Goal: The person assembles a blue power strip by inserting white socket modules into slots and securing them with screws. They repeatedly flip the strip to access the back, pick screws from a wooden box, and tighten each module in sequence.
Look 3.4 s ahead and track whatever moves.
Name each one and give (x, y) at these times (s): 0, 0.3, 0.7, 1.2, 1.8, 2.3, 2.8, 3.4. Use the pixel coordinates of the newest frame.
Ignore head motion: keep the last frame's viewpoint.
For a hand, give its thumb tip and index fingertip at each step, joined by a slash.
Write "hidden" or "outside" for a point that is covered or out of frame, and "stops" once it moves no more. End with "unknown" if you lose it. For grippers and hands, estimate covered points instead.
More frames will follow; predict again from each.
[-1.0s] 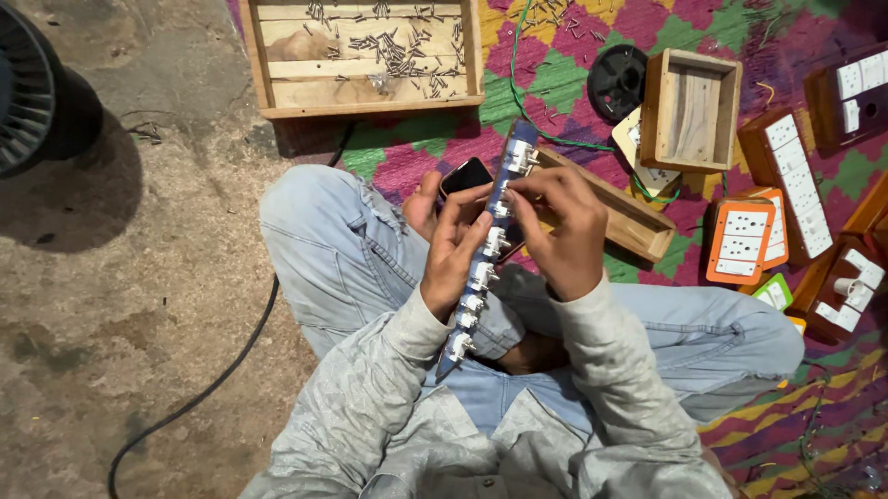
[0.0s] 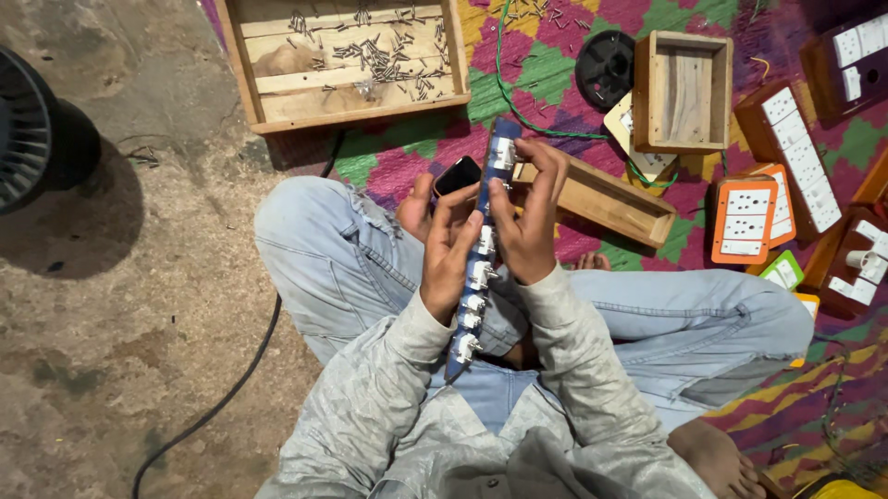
blue power strip with white socket modules: (483, 251) (484, 252) (486, 250) (485, 250) (489, 254) (493, 254) (510, 257) (542, 263)
left hand: (478, 220)/(477, 191) (479, 220)/(477, 191) (483, 222)/(479, 189) (482, 220)/(479, 190) (484, 221)/(482, 190) (482, 219)/(478, 189) (499, 222)/(495, 193) (536, 233)/(530, 197)
right hand: (493, 180)/(521, 144) (502, 181)/(521, 147) (501, 182)/(524, 146) (500, 183)/(527, 146) (506, 178)/(531, 144) (510, 184)/(538, 146) (527, 186)/(553, 149) (566, 178)/(589, 140)

